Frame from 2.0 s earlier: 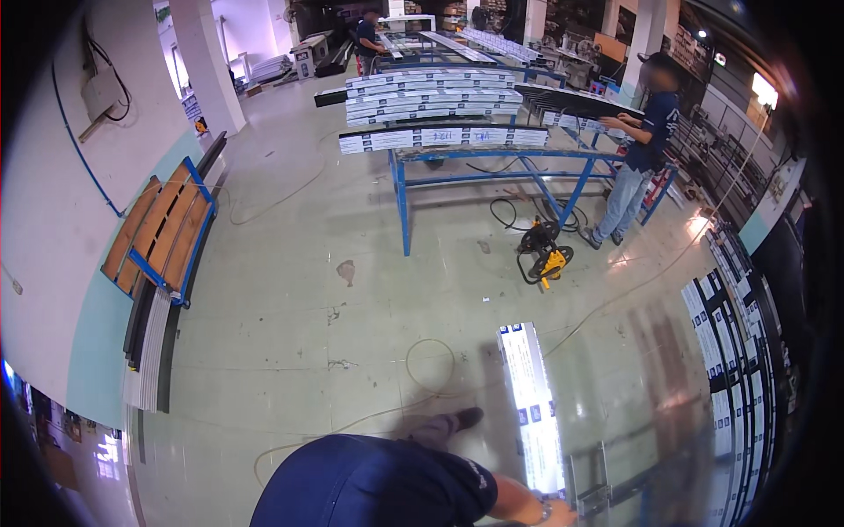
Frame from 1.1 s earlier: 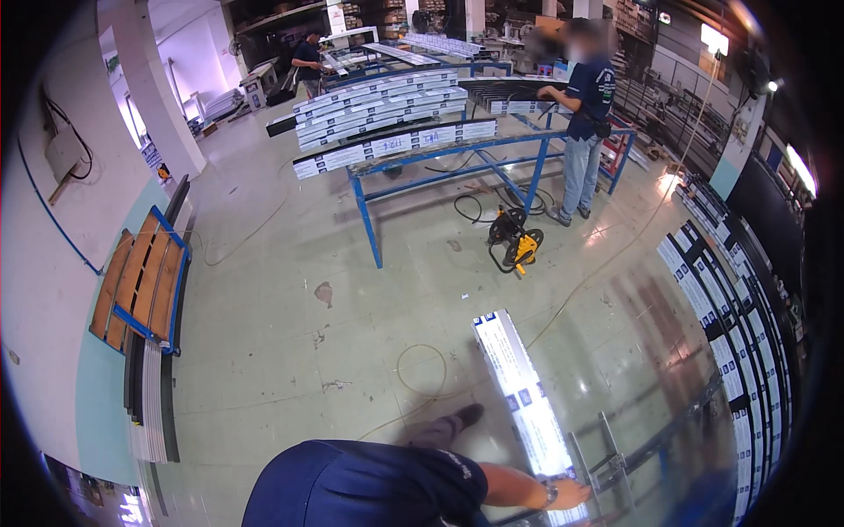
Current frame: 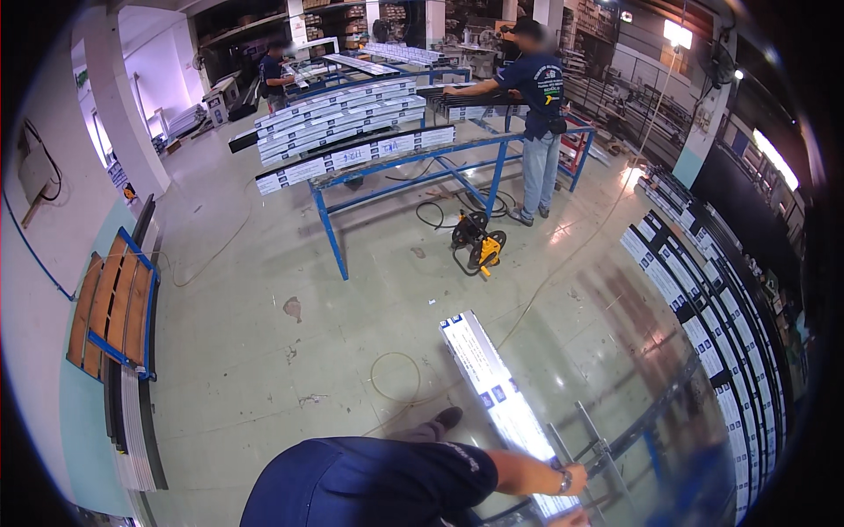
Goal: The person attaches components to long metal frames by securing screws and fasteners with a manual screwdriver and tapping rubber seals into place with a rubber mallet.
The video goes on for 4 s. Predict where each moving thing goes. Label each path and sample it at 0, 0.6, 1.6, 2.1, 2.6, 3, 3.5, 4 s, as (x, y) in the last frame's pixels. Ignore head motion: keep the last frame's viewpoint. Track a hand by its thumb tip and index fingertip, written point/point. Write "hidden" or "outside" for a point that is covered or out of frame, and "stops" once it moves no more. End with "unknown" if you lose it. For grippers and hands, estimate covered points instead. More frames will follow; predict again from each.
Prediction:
thin steel knife blade: hidden hidden (589, 503) (590, 492) (592, 502) (587, 502) (574, 495) (563, 490)
left hand: (568, 489)/(565, 487) (568, 489)/(567, 487) (564, 476)/(565, 475) (562, 464)/(565, 459) (543, 472)/(550, 463) (562, 480)/(564, 474) (564, 475)/(565, 473) (557, 475)/(563, 470)
right hand: (583, 506)/(582, 510) (580, 511)/(581, 514) (577, 510)/(577, 512) (574, 505)/(575, 506) (577, 510)/(577, 511) (576, 509)/(579, 509) (568, 504)/(563, 506) (558, 497)/(556, 499)

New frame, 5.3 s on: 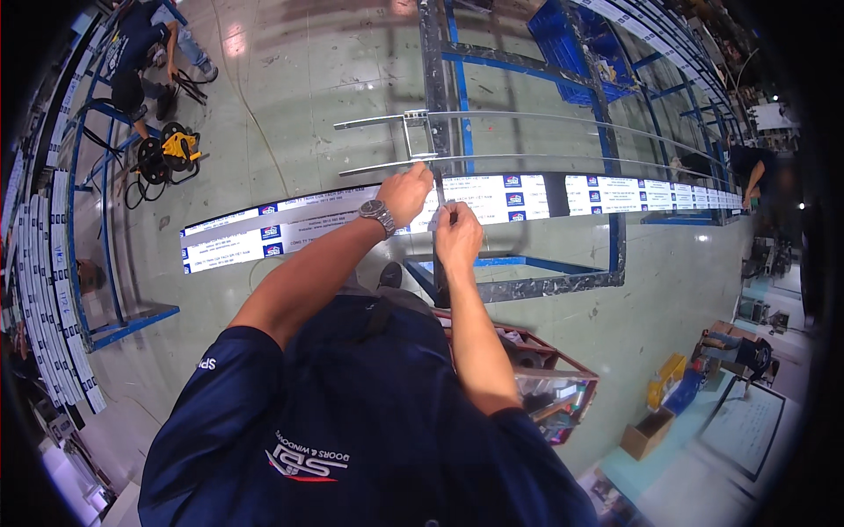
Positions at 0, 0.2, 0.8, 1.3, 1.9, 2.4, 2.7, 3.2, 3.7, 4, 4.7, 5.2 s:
thin steel knife blade: (440, 194) (438, 195) (436, 187) (450, 201) (438, 201) (443, 213) (438, 209) (444, 208) (461, 175) (463, 174) (446, 267) (394, 266)
piece of black-backed protective film: hidden hidden (423, 209) (436, 203) (423, 219) (430, 221) (427, 225) (421, 228) (413, 211) (410, 206) (376, 210) (377, 215)
left hand: (428, 189)/(424, 186) (425, 189)/(422, 186) (416, 206)/(414, 203) (428, 208)/(427, 194) (422, 209)/(419, 204) (425, 221)/(425, 216) (424, 224)/(421, 221) (415, 231)/(416, 225) (432, 238)/(431, 229) (420, 239)/(419, 233) (371, 226)/(352, 224) (370, 216)/(354, 226)
right hand: (446, 210)/(447, 213) (443, 212)/(445, 214) (440, 205)/(444, 206) (454, 222)/(455, 226) (444, 219)/(446, 220) (449, 236)/(450, 237) (445, 230)/(447, 232) (452, 228)/(455, 230) (464, 189)/(462, 190) (464, 187)/(463, 189) (452, 281)/(449, 278) (405, 288)/(408, 286)

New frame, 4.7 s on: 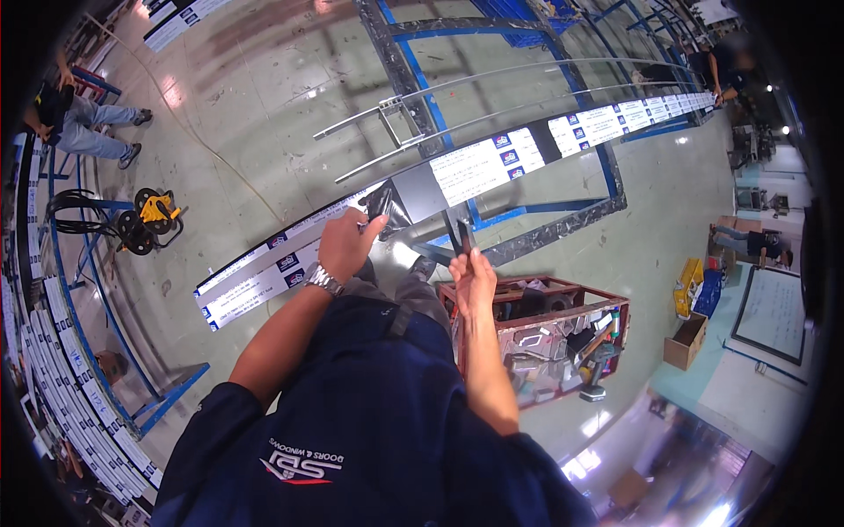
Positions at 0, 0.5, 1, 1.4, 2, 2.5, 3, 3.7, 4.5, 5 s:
thin steel knife blade: (464, 240) (415, 255) (416, 250) (414, 246) (413, 232) (406, 214) (418, 201) (402, 203) (516, 322) (536, 395)
piece of black-backed protective film: (384, 207) (386, 211) (378, 212) (379, 213) (379, 214) (375, 213) (375, 215) (378, 214) (401, 216) (455, 304)
left hand: (384, 224)/(364, 227) (380, 214)/(366, 229) (368, 213)/(358, 230) (368, 215)/(360, 231) (368, 216)/(362, 231) (366, 214)/(361, 229) (366, 219)/(358, 233) (367, 217)/(359, 229) (401, 222)/(397, 217) (465, 292)/(466, 296)
right hand: (474, 251)/(470, 250) (432, 272)/(434, 269) (433, 266)/(431, 267) (426, 259)/(424, 260) (418, 231)/(416, 234) (420, 222)/(419, 225) (436, 216)/(434, 218) (416, 207)/(414, 210) (516, 342)/(514, 338) (536, 401)/(534, 401)

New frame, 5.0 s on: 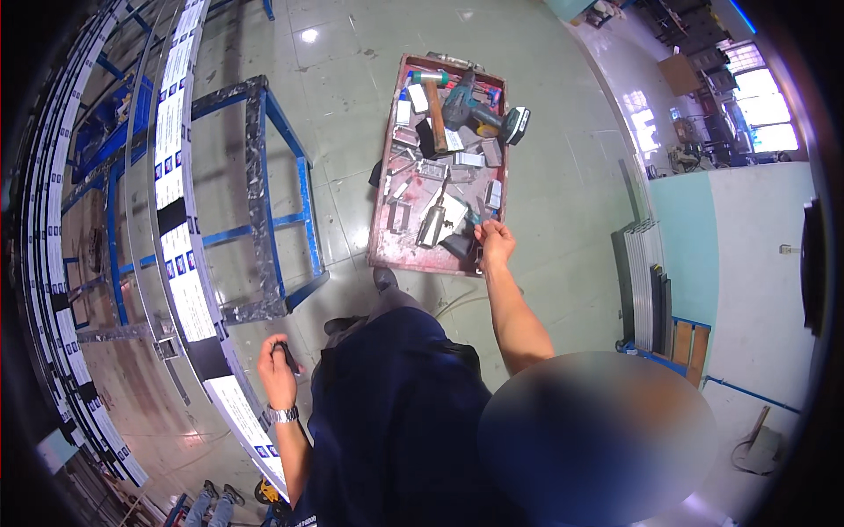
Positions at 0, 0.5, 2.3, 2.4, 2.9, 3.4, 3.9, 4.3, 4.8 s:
long aluminium profile with white printed film: (189, 290) (189, 290) (224, 280) (221, 283) (213, 308) (213, 300) (220, 294) (223, 287) (245, 301)
left hand: (277, 346)/(285, 340) (310, 329)/(308, 337) (262, 437)/(238, 438) (267, 437)/(242, 438) (266, 435)/(245, 442) (298, 495)/(300, 494) (285, 503)/(284, 511) (234, 423)/(215, 417) (247, 444)/(230, 443)
right hand: (486, 220)/(486, 221) (479, 195)/(482, 194) (197, 314)/(180, 301) (202, 325)/(185, 314) (240, 389)/(220, 388) (239, 381)/(220, 378) (245, 383)/(223, 377) (235, 384)/(211, 371) (239, 377)/(216, 368)

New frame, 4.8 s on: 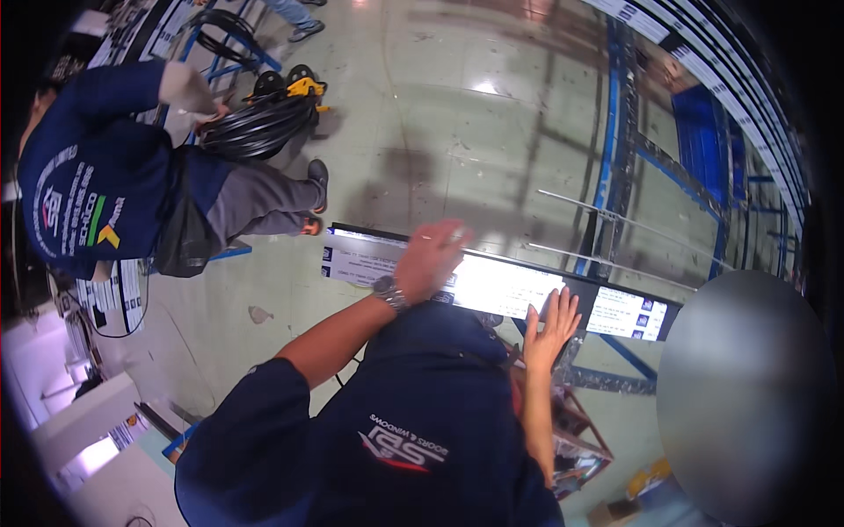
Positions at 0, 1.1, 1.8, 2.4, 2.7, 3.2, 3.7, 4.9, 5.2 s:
long aluminium profile with white printed film: (561, 296) (578, 301) (558, 299) (555, 297) (555, 298) (555, 297) (568, 298) (620, 305) (639, 317)
left hand: (457, 261)/(468, 234) (313, 242)/(311, 236) (323, 240)/(319, 233) (325, 239)/(322, 230) (323, 245)/(320, 230) (322, 241)/(318, 232) (322, 239)/(319, 230) (306, 239)/(303, 231) (318, 233)/(316, 227)
right hand: (533, 310)/(556, 292) (528, 306)/(553, 288) (538, 305)/(559, 286) (553, 287)/(561, 273) (558, 290)/(563, 285) (553, 298)/(568, 283) (556, 298)/(570, 285) (543, 289)/(563, 276) (552, 292)/(572, 278)

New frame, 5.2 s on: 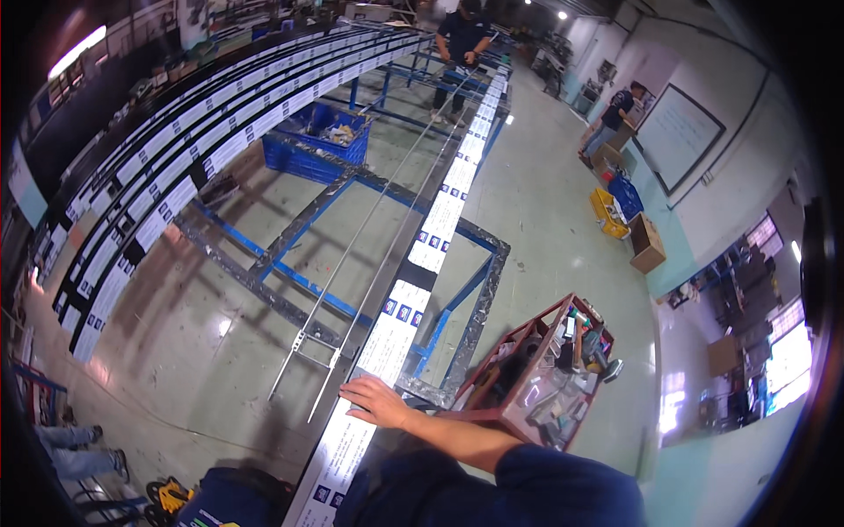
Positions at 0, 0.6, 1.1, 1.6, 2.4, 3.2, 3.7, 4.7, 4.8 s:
long aluminium profile with white printed film: (402, 316) (407, 296) (400, 316) (386, 346) (400, 321) (408, 299) (411, 295) (412, 286) (412, 286)
left hand: outside (305, 504)/(275, 490) (319, 500)/(289, 491) (324, 503)/(290, 492) (315, 502)/(291, 493) (290, 457)/(278, 439) (344, 449)/(327, 429) (281, 389)/(269, 385) (277, 392)/(271, 398)
right hand: (351, 412)/(342, 391) (349, 413)/(343, 395) (353, 409)/(345, 393) (351, 409)/(344, 396) (382, 389)/(397, 373) (386, 378)/(396, 367) (418, 399)/(424, 377) (417, 398)/(420, 378) (413, 399)/(417, 381)

